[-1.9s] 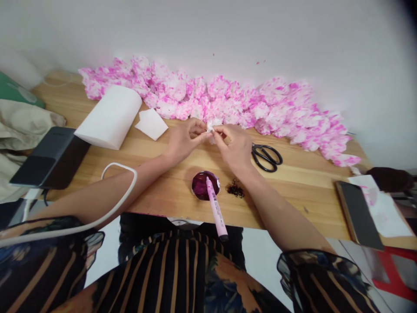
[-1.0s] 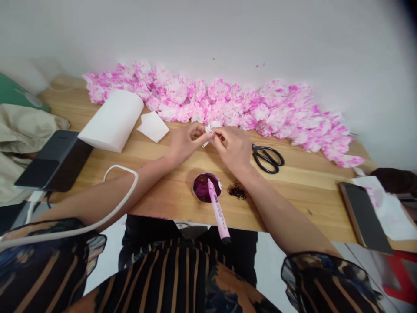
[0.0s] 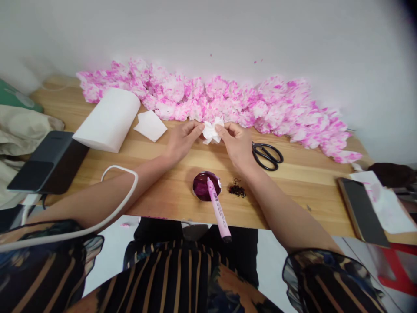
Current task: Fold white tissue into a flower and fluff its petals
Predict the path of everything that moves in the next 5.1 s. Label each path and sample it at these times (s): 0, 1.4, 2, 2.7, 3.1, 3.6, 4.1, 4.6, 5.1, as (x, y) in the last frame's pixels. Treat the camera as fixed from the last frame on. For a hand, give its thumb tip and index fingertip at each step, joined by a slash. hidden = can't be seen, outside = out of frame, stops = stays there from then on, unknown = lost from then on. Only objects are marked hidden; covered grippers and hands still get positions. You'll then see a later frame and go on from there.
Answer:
left hand: (207, 124)/(204, 135) (210, 134)/(205, 138) (204, 129)/(203, 135) (210, 131)/(205, 135) (206, 134)/(202, 120) (201, 131)/(202, 131) (202, 129)/(206, 130) (203, 132)/(208, 132) (203, 137)/(208, 138)
right hand: (215, 124)/(218, 136) (213, 125)/(215, 134) (217, 124)/(215, 134) (210, 136)/(206, 131) (215, 135)/(210, 136) (226, 185)/(222, 189) unknown

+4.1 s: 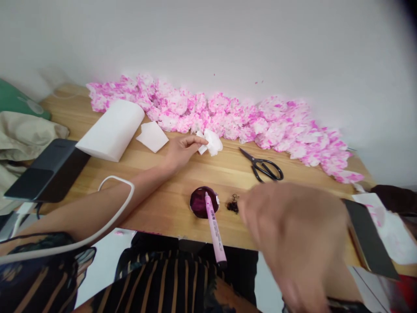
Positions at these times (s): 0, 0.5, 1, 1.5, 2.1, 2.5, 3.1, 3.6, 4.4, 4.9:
left hand: (202, 143)/(206, 144) (203, 146)/(208, 146) (203, 151)/(208, 151) (212, 152)/(208, 154) (209, 150)/(206, 153) (209, 150)/(207, 153) (207, 148)/(204, 151) (210, 150)/(203, 153) (211, 150)/(204, 153) (207, 147)/(203, 152)

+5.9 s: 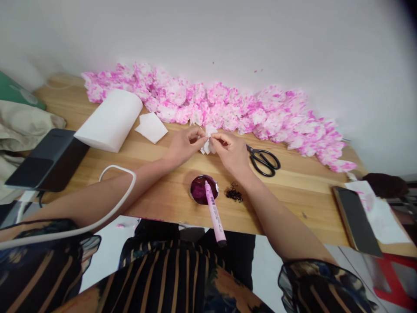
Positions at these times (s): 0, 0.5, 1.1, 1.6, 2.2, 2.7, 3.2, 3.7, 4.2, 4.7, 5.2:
left hand: (211, 138)/(204, 142) (208, 139)/(204, 143) (206, 137)/(203, 140) (213, 140)/(206, 143) (207, 138)/(205, 141) (203, 128)/(200, 138) (208, 139)/(206, 132) (207, 137)/(202, 124) (206, 136)/(202, 123) (207, 141)/(208, 122) unknown
right hand: (212, 139)/(208, 142) (214, 135)/(212, 137) (214, 136)/(212, 138) (214, 138)/(210, 141) (215, 133)/(215, 140) (223, 125)/(221, 140) (213, 137)/(214, 144) (220, 132)/(219, 130) (213, 137)/(215, 139) (209, 138)/(212, 136) (215, 132)/(215, 134)

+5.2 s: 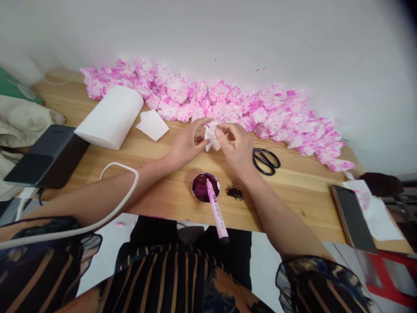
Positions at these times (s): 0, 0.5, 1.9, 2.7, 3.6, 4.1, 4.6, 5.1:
white tissue flower: (212, 136) (209, 130) stops
right hand: (217, 130)/(216, 132) (232, 121)/(228, 125) (219, 132)/(218, 137) (214, 139)/(211, 142) (214, 136)/(210, 142) (212, 140)/(207, 133) stops

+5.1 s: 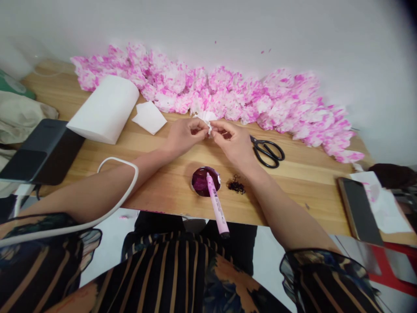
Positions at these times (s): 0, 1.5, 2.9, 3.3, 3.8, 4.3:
right hand: (212, 133)/(206, 124) (216, 131)/(209, 127) (216, 129)/(212, 131) stops

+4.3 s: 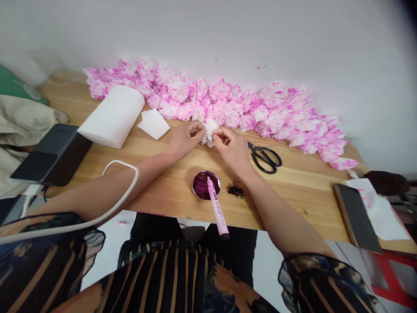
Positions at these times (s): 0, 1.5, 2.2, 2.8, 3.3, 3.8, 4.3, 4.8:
left hand: (204, 132)/(204, 136) (211, 130)/(206, 129) (205, 131)/(205, 118) (205, 134)/(207, 118) (207, 135)/(209, 125) (206, 135)/(207, 137) (213, 137)/(210, 139) (209, 137)/(208, 139)
right hand: (215, 137)/(212, 139) (216, 131)/(215, 137) (226, 152)/(220, 162) (228, 126)/(231, 143) (216, 137)/(214, 142) (217, 130)/(216, 145) (216, 138)/(211, 146) (217, 136)/(211, 141)

